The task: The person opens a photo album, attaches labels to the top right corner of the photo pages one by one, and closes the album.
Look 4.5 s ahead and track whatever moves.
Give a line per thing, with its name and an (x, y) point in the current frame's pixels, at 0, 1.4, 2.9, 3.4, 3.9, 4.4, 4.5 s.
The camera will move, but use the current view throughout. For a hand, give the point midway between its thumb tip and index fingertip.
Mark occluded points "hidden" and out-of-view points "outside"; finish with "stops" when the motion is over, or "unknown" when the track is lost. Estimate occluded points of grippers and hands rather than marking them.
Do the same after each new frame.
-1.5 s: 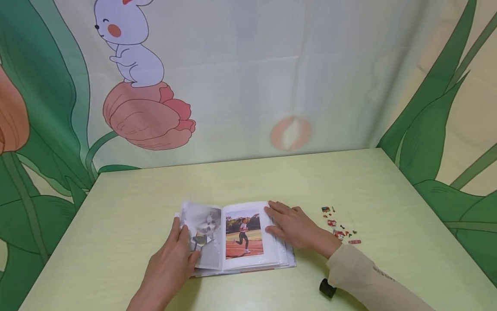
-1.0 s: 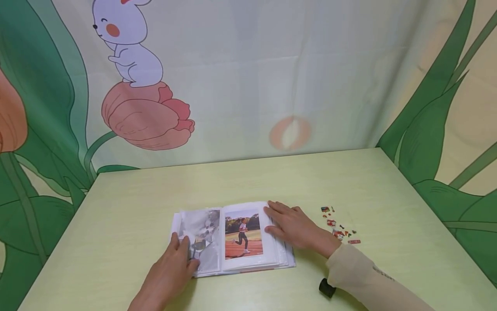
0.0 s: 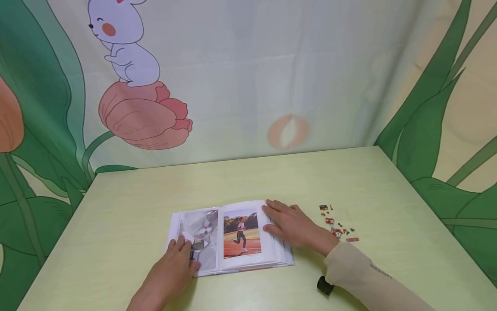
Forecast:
left hand: (196, 242) (232, 219) (285, 216) (301, 227) (304, 231) stops
right hand: (257, 210) (290, 206) (310, 207) (314, 212) stops

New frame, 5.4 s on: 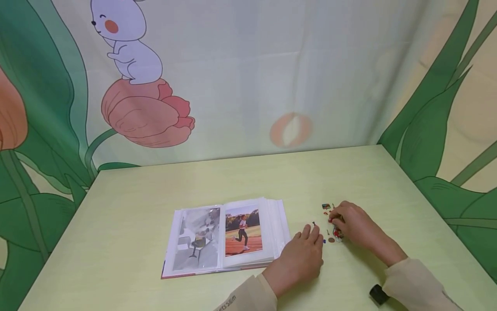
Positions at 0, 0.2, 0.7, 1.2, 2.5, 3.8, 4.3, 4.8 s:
small red and white sticker: (331, 220) (331, 219) (332, 219) (332, 218) (334, 212) (316, 202) (302, 199) (292, 197)
left hand: (309, 236) (310, 236) (309, 235) (307, 234) (309, 238) (289, 228) (268, 221) (253, 217)
right hand: (316, 214) (317, 212) (317, 210) (317, 210) (321, 204) (305, 196) (292, 194) (282, 192)

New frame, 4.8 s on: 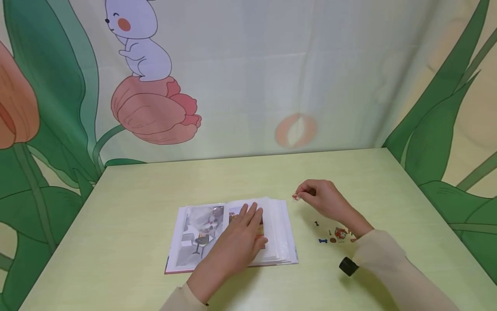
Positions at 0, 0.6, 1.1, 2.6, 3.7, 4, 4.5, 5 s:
small red and white sticker: (296, 197) (280, 196) (268, 198) (225, 199) (218, 206) stops
left hand: (256, 216) (234, 214) (221, 213) (207, 218) (207, 225) unknown
right hand: (287, 192) (273, 191) (261, 192) (223, 193) (216, 196) stops

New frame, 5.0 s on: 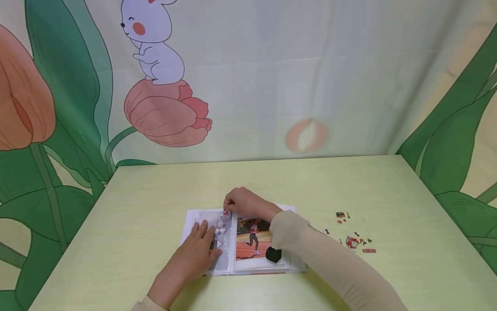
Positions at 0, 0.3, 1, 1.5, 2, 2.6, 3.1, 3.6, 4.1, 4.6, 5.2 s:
right hand: (223, 203) (223, 204) (226, 205) (221, 220) (223, 218) (218, 221) (220, 220) (223, 218) (219, 222) unknown

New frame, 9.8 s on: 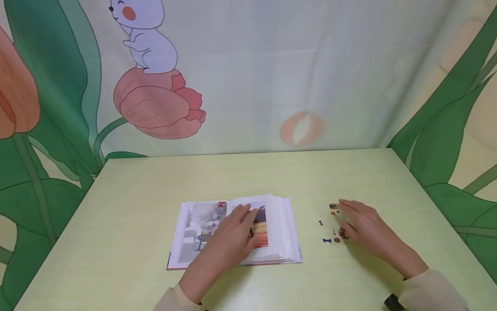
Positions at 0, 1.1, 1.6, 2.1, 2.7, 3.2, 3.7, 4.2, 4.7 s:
left hand: (251, 216) (311, 236) (316, 239) (315, 240) stops
right hand: (323, 207) (324, 219) (324, 222) (325, 223) (324, 222) (323, 224) (323, 224) (327, 223) (329, 221)

